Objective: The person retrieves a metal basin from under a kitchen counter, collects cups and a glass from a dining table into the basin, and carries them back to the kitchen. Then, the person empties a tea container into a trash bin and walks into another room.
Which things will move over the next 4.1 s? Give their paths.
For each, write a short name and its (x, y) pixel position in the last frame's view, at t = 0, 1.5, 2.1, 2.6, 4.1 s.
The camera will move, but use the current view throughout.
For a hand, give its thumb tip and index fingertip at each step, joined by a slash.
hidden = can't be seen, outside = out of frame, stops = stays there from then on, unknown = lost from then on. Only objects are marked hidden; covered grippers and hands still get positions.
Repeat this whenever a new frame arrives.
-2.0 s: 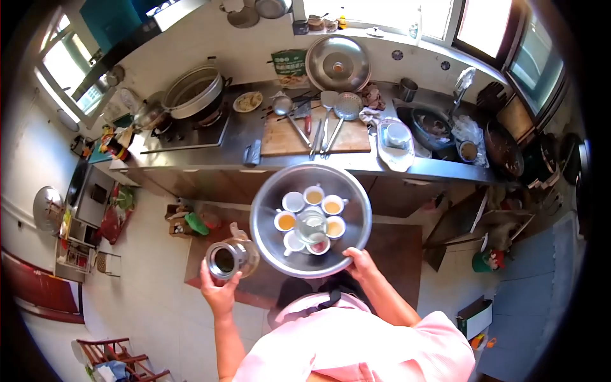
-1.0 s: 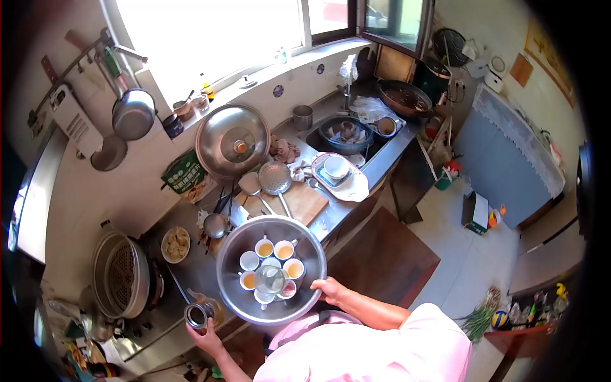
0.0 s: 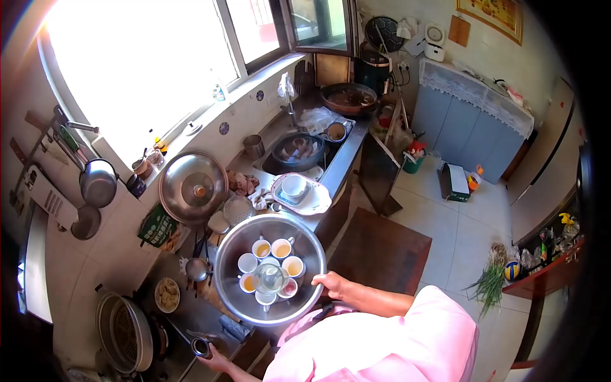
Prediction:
metal basin with cups and a glass: (269, 270) (295, 256) (291, 263) (274, 285) (237, 300)
gray oblong block: (234, 329) (229, 325) (235, 341) (253, 364) (236, 363)
left hand: (209, 345)/(197, 354) (240, 330)/(223, 333) (242, 346)/(229, 347) (258, 369)/(248, 369) (243, 369)/(232, 368)
right hand: (312, 282)/(310, 281) (339, 269)/(336, 268) (334, 271)/(332, 270) (317, 282)/(312, 284) (274, 301)/(271, 302)

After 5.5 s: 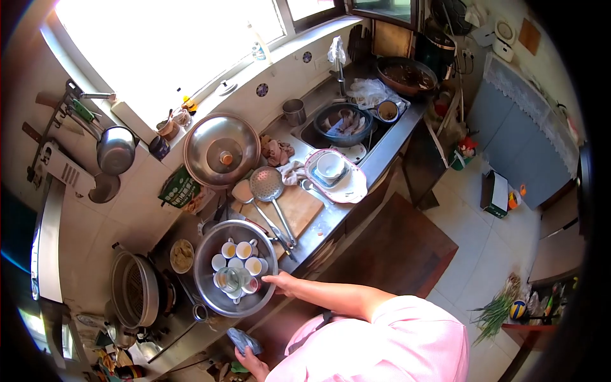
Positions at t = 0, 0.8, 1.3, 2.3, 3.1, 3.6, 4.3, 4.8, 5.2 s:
metal tea infuser cup: (200, 312) (200, 312) (200, 312) (197, 311) (197, 301) (194, 300) (172, 302) (189, 275) (245, 225)
gray oblong block: (243, 342) (305, 311) (351, 288) (382, 343) (383, 338) (380, 338) (382, 343) (411, 353) (448, 321)
left hand: (249, 349)/(239, 345) (316, 329)/(296, 314) (221, 321)/(219, 317) (193, 317)/(182, 314) (207, 304)/(186, 302) (201, 303)/(182, 299) (180, 305)/(161, 300) (199, 283)/(173, 272) (261, 231)/(234, 216)
right hand: (264, 279)/(265, 278) (300, 301)/(296, 304) (348, 276)/(345, 277) (375, 346)/(371, 344) (377, 339)/(374, 337) (374, 339)/(370, 338) (377, 346)/(374, 343) (405, 362)/(402, 358) (443, 327)/(442, 323)

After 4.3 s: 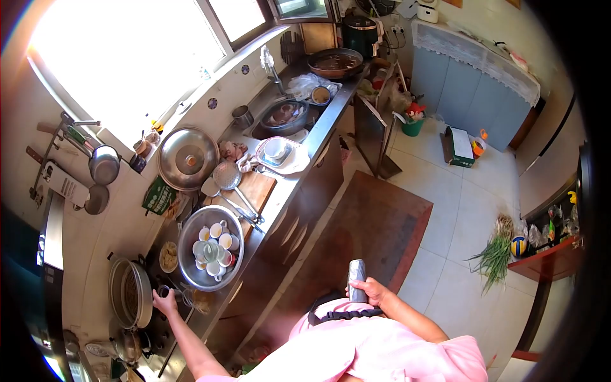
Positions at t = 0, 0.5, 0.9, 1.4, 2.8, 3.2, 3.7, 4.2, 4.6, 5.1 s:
metal tea infuser cup: (163, 291) (171, 250) (210, 196) (296, 106) (396, 49) (416, 55) (431, 78) (430, 73) (416, 110) (412, 116)
gray oblong block: (357, 281) (392, 284) (423, 248) (460, 181) (474, 40) hidden hidden hidden hidden hidden
left hand: (170, 292)/(153, 290) (179, 253)/(157, 246) (221, 197)/(198, 189) (307, 106)/(291, 95) (402, 50)/(395, 40) (420, 55)/(413, 48) (433, 73)/(425, 69) (435, 113)/(428, 116) (437, 136)/(428, 138) (436, 134)/(427, 135)
right hand: (352, 283)/(350, 283) (388, 294)/(384, 292) (419, 254)/(418, 252) (455, 183)/(454, 183) (470, 35)/(473, 35) (459, 29)/(461, 28) (436, 74)/(433, 78) (430, 69)/(429, 68) (416, 109)/(415, 104) (411, 115)/(411, 110)

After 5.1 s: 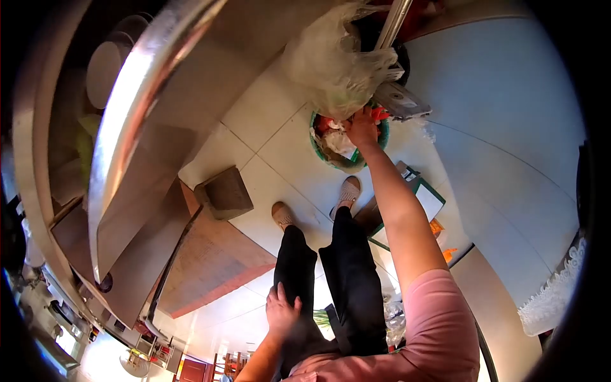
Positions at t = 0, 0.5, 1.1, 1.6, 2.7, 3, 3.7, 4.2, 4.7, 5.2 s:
metal tea infuser cup: (354, 119) (352, 147) (371, 147) (381, 129) outside outside hidden hidden hidden hidden
left hand: (297, 300)/(278, 284) (297, 301)/(279, 286) (296, 301)/(278, 286) (295, 300)/(276, 285) outside unknown
right hand: (347, 123)/(358, 107) (354, 146)/(368, 131) (370, 154)/(386, 137) (372, 151)/(388, 135) (308, 373)/(264, 363) outside (407, 341)/(395, 333) (388, 361)/(384, 352) (275, 379)/(293, 381) (195, 378)/(200, 376)

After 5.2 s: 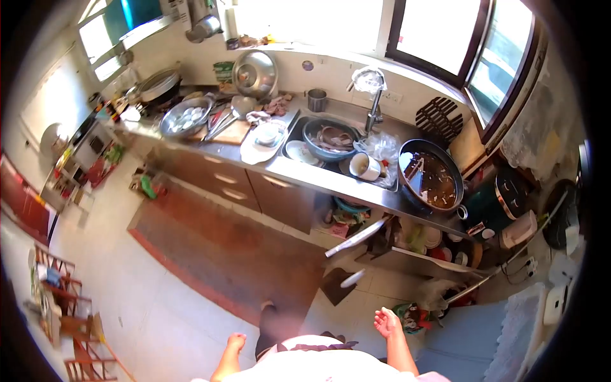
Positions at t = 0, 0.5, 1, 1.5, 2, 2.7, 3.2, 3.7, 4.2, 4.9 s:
left hand: (245, 337)/(243, 336) (209, 254)/(209, 255) (200, 217)/(200, 219) (213, 194)/(213, 195) (214, 190)/(213, 192) (194, 189)/(193, 193) (204, 178)/(203, 182) (205, 186)/(205, 188) (217, 223)/(221, 222) (239, 298)/(241, 295)
right hand: (384, 307)/(382, 310) (304, 257)/(303, 260) (284, 176)/(284, 181) (281, 220)/(280, 220) (253, 275)/(252, 274) (234, 218)/(236, 220) (225, 220)/(229, 222) (188, 262)/(192, 264) (141, 283)/(143, 284) (149, 335)/(149, 335)

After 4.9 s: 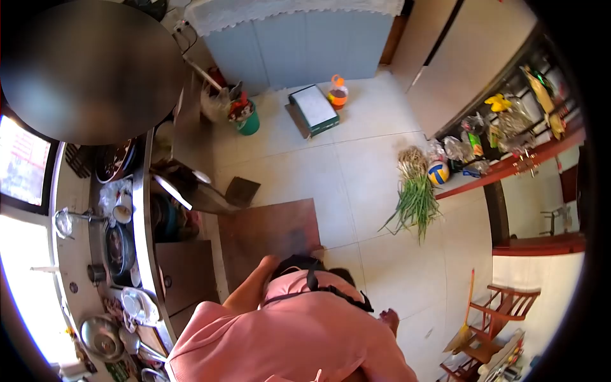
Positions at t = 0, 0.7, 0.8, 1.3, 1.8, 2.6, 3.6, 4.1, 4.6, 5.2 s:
left hand: (278, 263)/(276, 263) (287, 265)/(284, 265) (283, 253)/(284, 254) (279, 202)/(279, 205) (417, 230)/(411, 228) (501, 225)/(499, 226) (529, 178)/(527, 179) (530, 168)/(528, 170) (522, 146)/(521, 147) (520, 111)/(518, 113)
right hand: (388, 309)/(387, 310) (394, 187)/(394, 190) (393, 184)/(392, 186) (386, 317)/(386, 315) (415, 329)/(414, 328) (471, 309)/(471, 309) (532, 233)/(531, 234) (536, 208)/(536, 209) (541, 163)/(540, 163) (535, 130)/(534, 131)

